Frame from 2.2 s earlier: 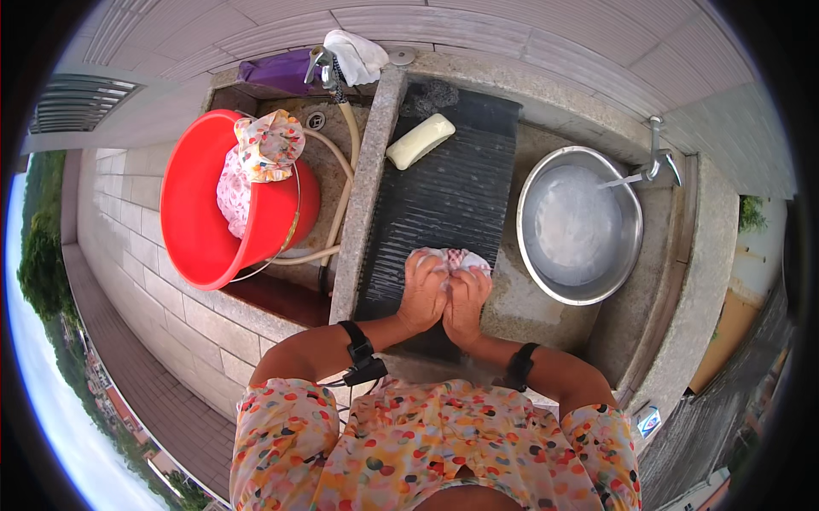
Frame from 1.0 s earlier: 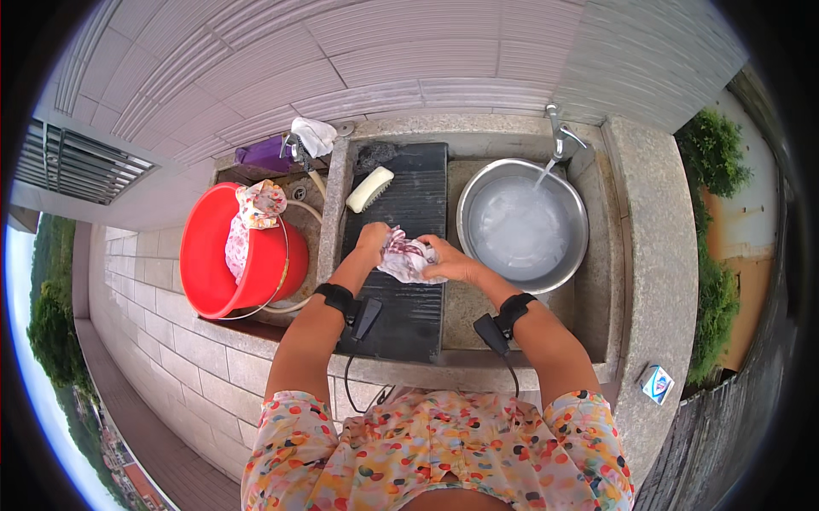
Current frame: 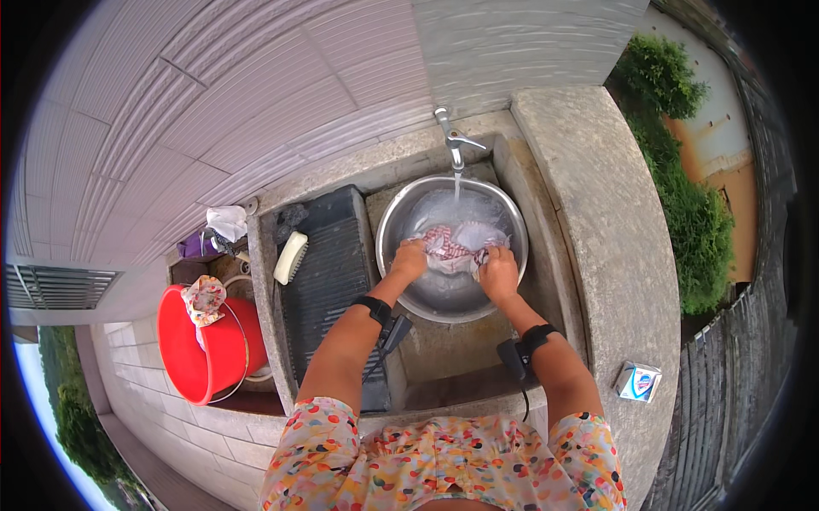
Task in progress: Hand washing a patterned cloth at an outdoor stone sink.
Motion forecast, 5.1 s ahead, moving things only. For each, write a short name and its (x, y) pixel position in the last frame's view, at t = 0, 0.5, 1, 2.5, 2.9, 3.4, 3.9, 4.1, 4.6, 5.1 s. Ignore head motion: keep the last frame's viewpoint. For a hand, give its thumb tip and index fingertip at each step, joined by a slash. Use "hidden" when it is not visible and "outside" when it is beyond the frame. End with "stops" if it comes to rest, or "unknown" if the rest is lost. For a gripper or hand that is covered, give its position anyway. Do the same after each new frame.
white cloth with red checked border: (454, 247) (457, 261) (445, 253) (455, 249) (451, 262) (389, 254) (374, 326) (378, 324) (406, 321) (421, 319)
left hand: (419, 252)/(420, 238) (442, 265)/(437, 249) (419, 225)/(422, 231) (434, 249)/(431, 225) (435, 259)/(429, 256) (335, 237)/(359, 232) (329, 276)/(324, 257) (349, 266)/(336, 255) (361, 287)/(354, 287) (371, 324)/(365, 321)
right hand: (484, 261)/(491, 253) (475, 279)/(466, 262) (458, 275)/(465, 257) (450, 274)/(464, 242) (471, 274)/(454, 260) (414, 286)/(418, 245) (378, 359)/(378, 323) (371, 354)/(383, 305) (362, 353)/(376, 299) (367, 365)/(374, 311)

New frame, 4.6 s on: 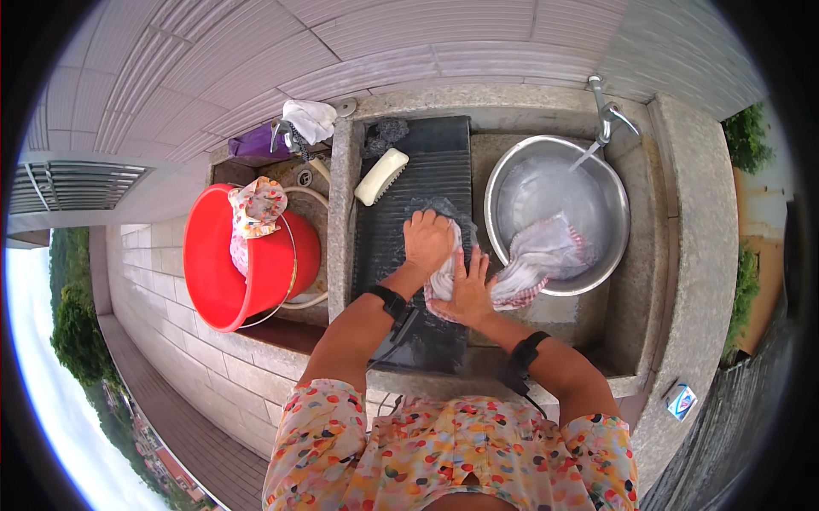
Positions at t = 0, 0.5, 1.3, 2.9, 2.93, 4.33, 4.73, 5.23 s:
white cloth with red checked border: (493, 278) (509, 280) (502, 281) (502, 282) (503, 280) (515, 277) (517, 277) (508, 279)
left hand: (454, 229)/(445, 227) (455, 272)/(449, 267) (455, 208)/(441, 205) (451, 203)/(442, 202) (455, 200)/(442, 195) (461, 280)/(453, 277) (468, 265)/(459, 259) (471, 235)/(456, 223)

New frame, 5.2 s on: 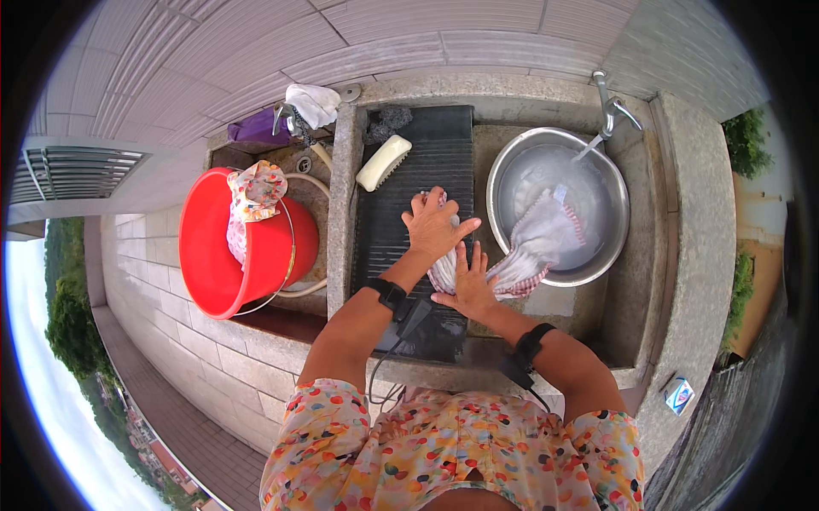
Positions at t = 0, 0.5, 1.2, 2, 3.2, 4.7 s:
white cloth with red checked border: (505, 268) (514, 261) (533, 218) (571, 194) (556, 218) (492, 261)
left hand: (468, 223)/(452, 212) (460, 257)/(455, 261) (530, 133)/(530, 131) (532, 172)/(534, 170) (518, 221)/(520, 201) (442, 192)/(433, 168)
right hand: (434, 298)/(460, 243) (432, 300)/(456, 251) (495, 245)/(493, 241) (642, 205)/(622, 182) (601, 145)/(625, 113) (443, 294)/(452, 248)

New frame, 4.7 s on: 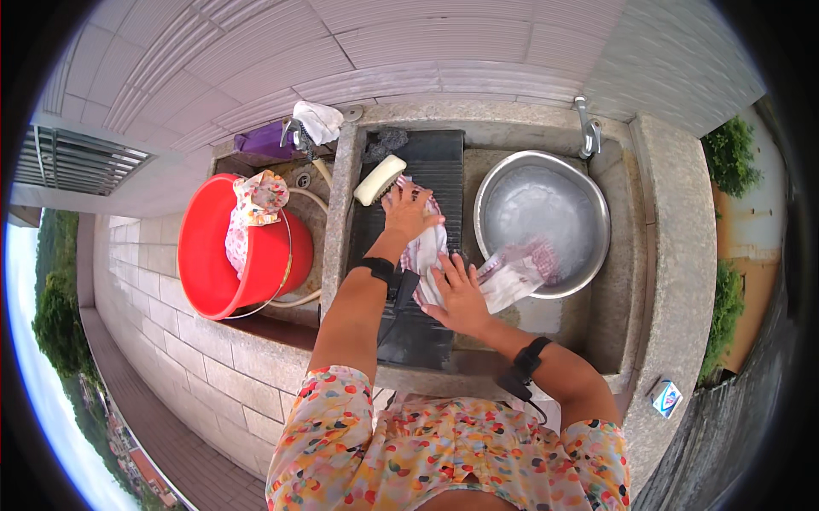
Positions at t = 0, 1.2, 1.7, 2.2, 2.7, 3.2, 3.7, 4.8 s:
white cloth with red checked border: (480, 275) (482, 285) (483, 284) (482, 286) (488, 284) (492, 282) stops
left hand: (436, 210)/(428, 188) (441, 214)/(432, 212) (437, 212)/(428, 210) (438, 226)/(430, 226) (445, 253)/(439, 252) (445, 279)/(445, 270) (452, 276)/(442, 266) (450, 260)/(443, 265)
right hand: (433, 305)/(444, 261) (419, 313)/(449, 260) (416, 315)/(448, 261) (416, 317)/(445, 260) (416, 315)/(445, 262) (419, 315)/(448, 260) (417, 311)/(445, 259) (415, 309)/(442, 262)

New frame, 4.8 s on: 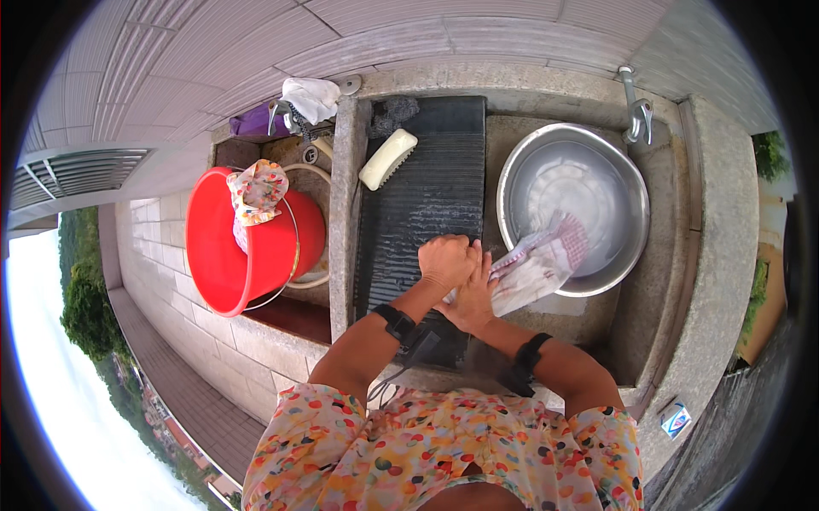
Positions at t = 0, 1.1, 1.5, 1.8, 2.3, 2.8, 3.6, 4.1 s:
white cloth with red checked border: (518, 275) (584, 230) (573, 181) (565, 198) (570, 221) (556, 216) (456, 263) (514, 263)
left hand: (468, 246)/(461, 251) (546, 297)/(540, 290) (533, 245)/(534, 244) (541, 193)/(539, 191) (567, 200)/(558, 172) (540, 161)/(527, 146) (411, 186)/(404, 175) (470, 291)/(463, 278)
right hand: (431, 298)/(460, 246) (605, 185)/(596, 170) (572, 202)/(567, 200) (568, 227)/(571, 231) (573, 258)/(571, 257) (582, 270)/(571, 250) (470, 308)/(481, 274) (445, 301)/(465, 257)

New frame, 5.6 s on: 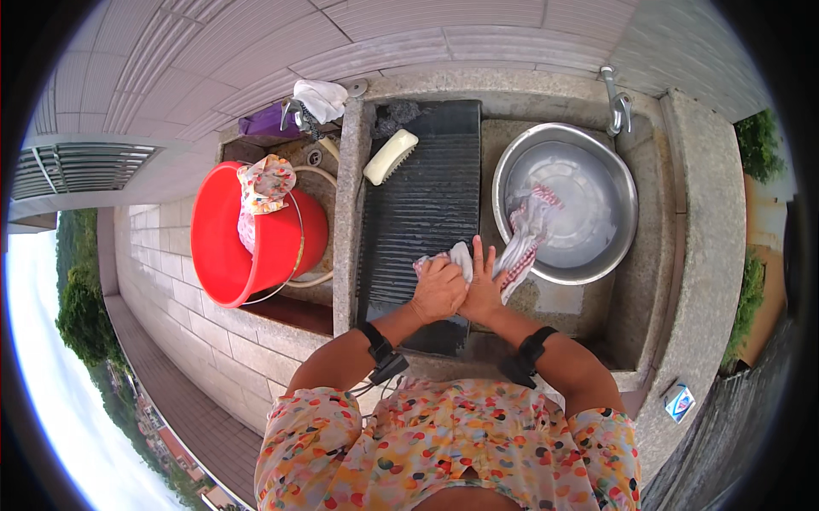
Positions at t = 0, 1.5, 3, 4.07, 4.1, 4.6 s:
white cloth with red checked border: (509, 259) (508, 258) (506, 262) (511, 254) (512, 252) (533, 182)
left hand: (465, 280)/(460, 275) (470, 236)/(454, 235) (459, 193)/(450, 193) (470, 225)/(463, 228) (470, 222)/(464, 225) (511, 65)/(540, 102)
right hand: (443, 298)/(457, 251) (442, 290)/(465, 243) (441, 290)/(463, 242) (435, 287)/(466, 240) (436, 287)/(467, 238) (516, 252)/(516, 229)

